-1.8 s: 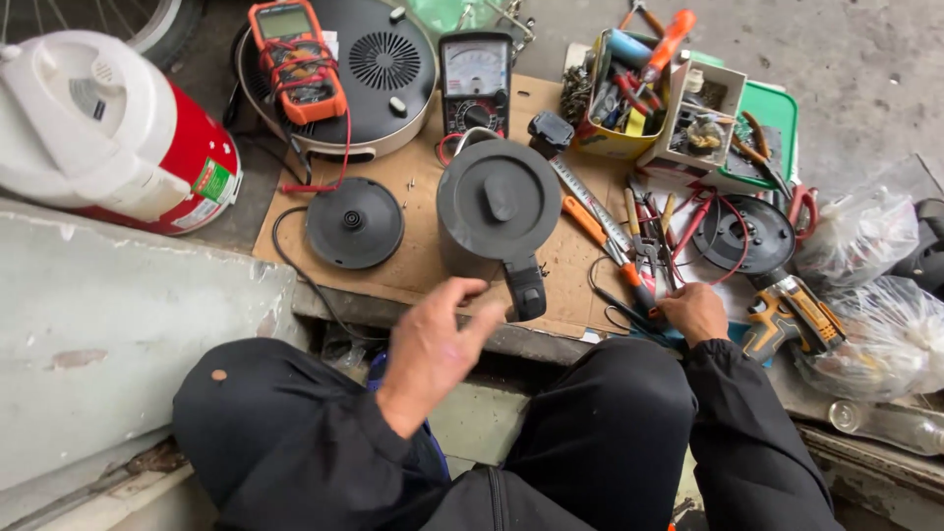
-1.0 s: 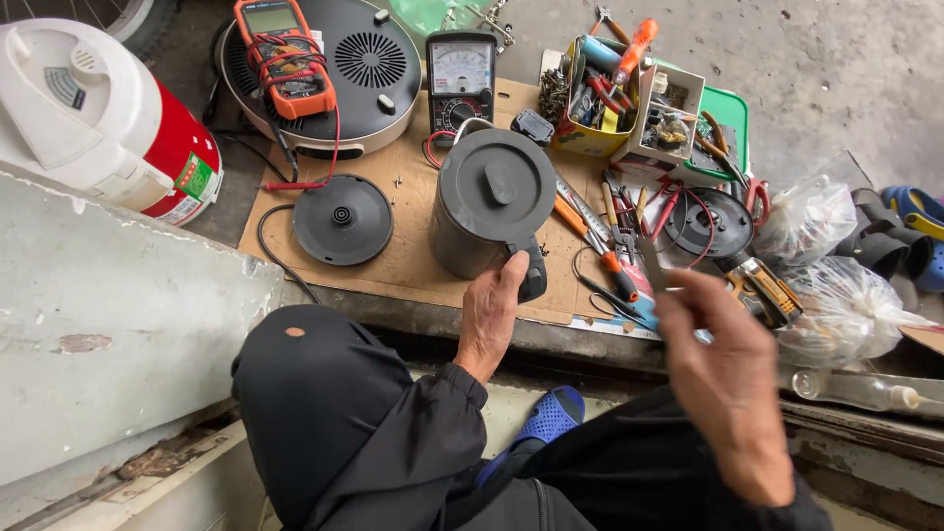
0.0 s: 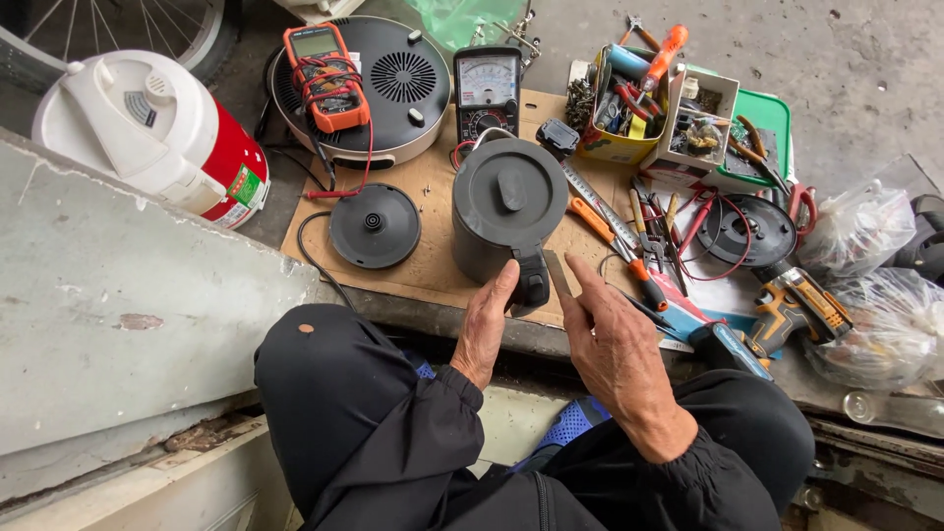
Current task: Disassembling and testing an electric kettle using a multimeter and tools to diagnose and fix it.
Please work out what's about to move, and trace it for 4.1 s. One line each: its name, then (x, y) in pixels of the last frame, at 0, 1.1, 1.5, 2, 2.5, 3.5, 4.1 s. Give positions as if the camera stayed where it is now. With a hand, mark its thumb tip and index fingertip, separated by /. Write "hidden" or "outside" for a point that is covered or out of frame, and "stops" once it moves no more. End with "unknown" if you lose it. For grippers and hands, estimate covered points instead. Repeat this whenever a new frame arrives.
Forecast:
flat metal blade: (558, 279) (544, 264) (547, 266) (547, 266) (547, 265) (548, 269) (549, 272)
right hand: (567, 297)/(563, 249) (548, 299)/(537, 263) (551, 296)/(540, 271) (555, 306)/(543, 261) (555, 309)/(542, 264) (556, 314)/(542, 269) (558, 322)/(544, 274)

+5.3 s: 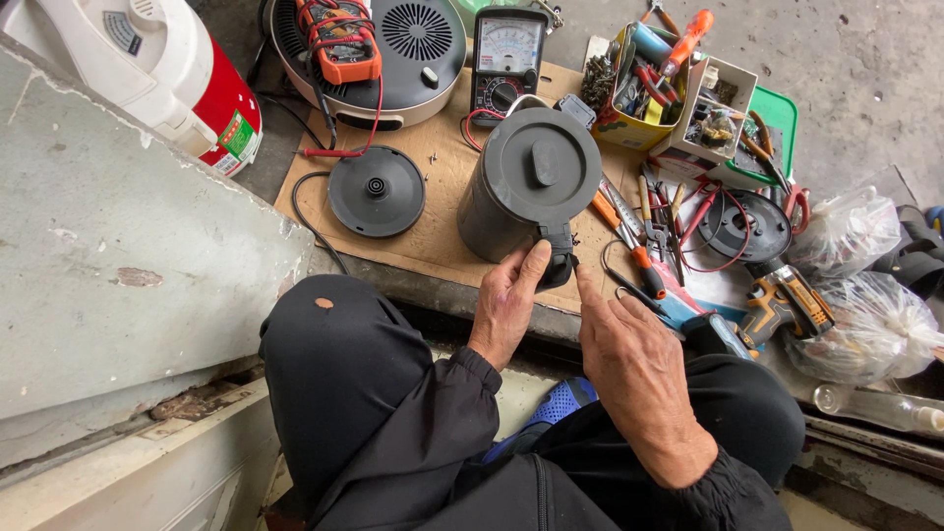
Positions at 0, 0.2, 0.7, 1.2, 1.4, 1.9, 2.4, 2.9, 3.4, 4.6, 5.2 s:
dark gray electric kettle: (529, 184) (532, 184) (537, 182) (546, 184) (541, 193) (554, 191) (552, 187) (551, 189) (556, 197) (538, 189) (540, 187)
flat metal blade: (575, 264) (576, 264) (615, 294) (608, 284) stops
thin metal pick: hidden hidden hidden hidden (642, 329) (642, 329) (642, 329) (642, 329) (642, 312) (607, 277) (592, 279)
small black handle cover: (556, 239) (558, 238) (559, 238) (560, 248) (553, 251) (566, 252) (564, 247) (565, 247) (573, 250) (553, 250) (556, 248)
left hand: (545, 251)/(557, 262) (545, 250)/(559, 256) (550, 246)/(559, 252) (560, 257)/(552, 269) (557, 263)/(544, 273) (579, 258)/(560, 271) (580, 253)/(569, 266) (586, 253)/(570, 271) (596, 254)/(577, 277) (574, 283)/(560, 260) (587, 284)/(564, 260)
right hand: (589, 315)/(583, 267) (591, 314)/(583, 267) (615, 320)/(627, 275) (608, 277)/(607, 255) (566, 324)/(561, 309) (571, 325)/(568, 319) (575, 335)/(571, 332) (654, 341)/(657, 337) (647, 338)/(651, 333) (604, 301)/(587, 278) (592, 305)/(579, 278)

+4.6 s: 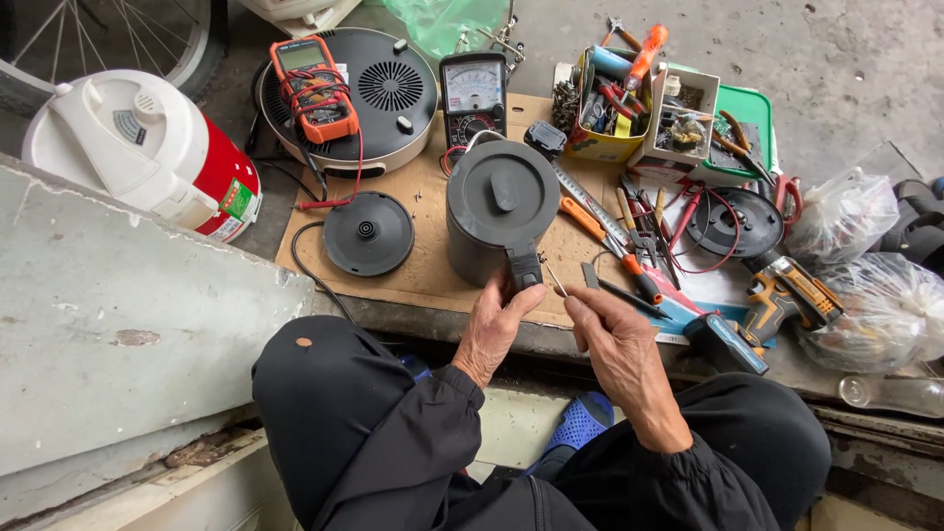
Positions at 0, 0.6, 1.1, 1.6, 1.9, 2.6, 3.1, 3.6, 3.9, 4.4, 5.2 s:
thin metal pick: (558, 283) (546, 287) (541, 286) hidden hidden hidden (529, 263) (529, 270) (530, 273) stops
left hand: (545, 291)/(533, 273) (555, 291)/(537, 272) (548, 288)/(533, 264) (545, 284)/(527, 263) (546, 281)/(529, 260) (544, 282)/(530, 261) (542, 280)/(529, 256) (547, 274)/(536, 256) (536, 281)/(537, 265) (524, 265)/(527, 253) (530, 280)/(537, 267)
right hand: (573, 304)/(556, 286) (564, 310)/(549, 286) (557, 309)/(546, 289) (552, 304)/(540, 287) (548, 300)/(532, 288) (556, 301)/(541, 275) (549, 293)/(542, 256) (548, 300)/(538, 265) (544, 299)/(537, 270) (549, 298)/(540, 260) (535, 305)/(543, 272)

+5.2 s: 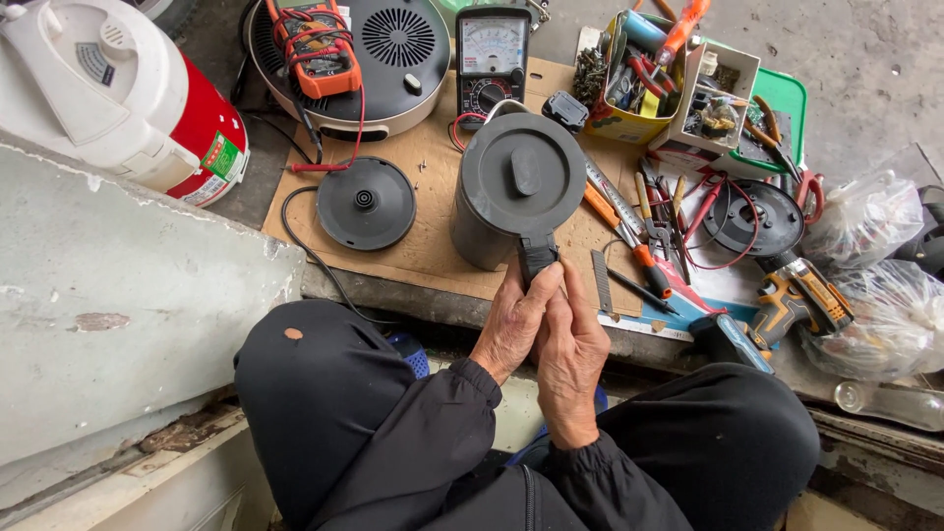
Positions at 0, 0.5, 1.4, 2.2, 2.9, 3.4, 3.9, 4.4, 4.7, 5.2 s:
dark gray electric kettle: (518, 190) (515, 191) (519, 194) (515, 194) (523, 196) (518, 198) (532, 194) (532, 194) (541, 194) (533, 175)
thin metal pick: (559, 272) (557, 270) (572, 234) (584, 242) (572, 256) (567, 259) (562, 303) (572, 294) (574, 296) hidden
small black handle cover: (538, 249) (536, 248) (542, 250) (542, 246) (547, 254) (534, 259) (544, 252) (530, 251) (551, 259) (582, 209)
left hand: (552, 273)/(557, 257) (552, 260)/(552, 249) (541, 261)/(552, 260) (547, 257)/(555, 248) (548, 269)/(548, 258) (526, 274)/(525, 265) (522, 271)/(522, 273) (520, 262)/(506, 275) (529, 251)/(520, 267) (591, 226)/(588, 209)
right hand: (554, 300)/(564, 264) (566, 290)/(568, 251) (549, 259)/(555, 250) (575, 251)/(573, 252) (559, 261)/(552, 273) (538, 269)/(544, 280) (535, 297)/(573, 259) (535, 291)/(562, 263) (532, 293)/(555, 269) (542, 263)/(562, 256)

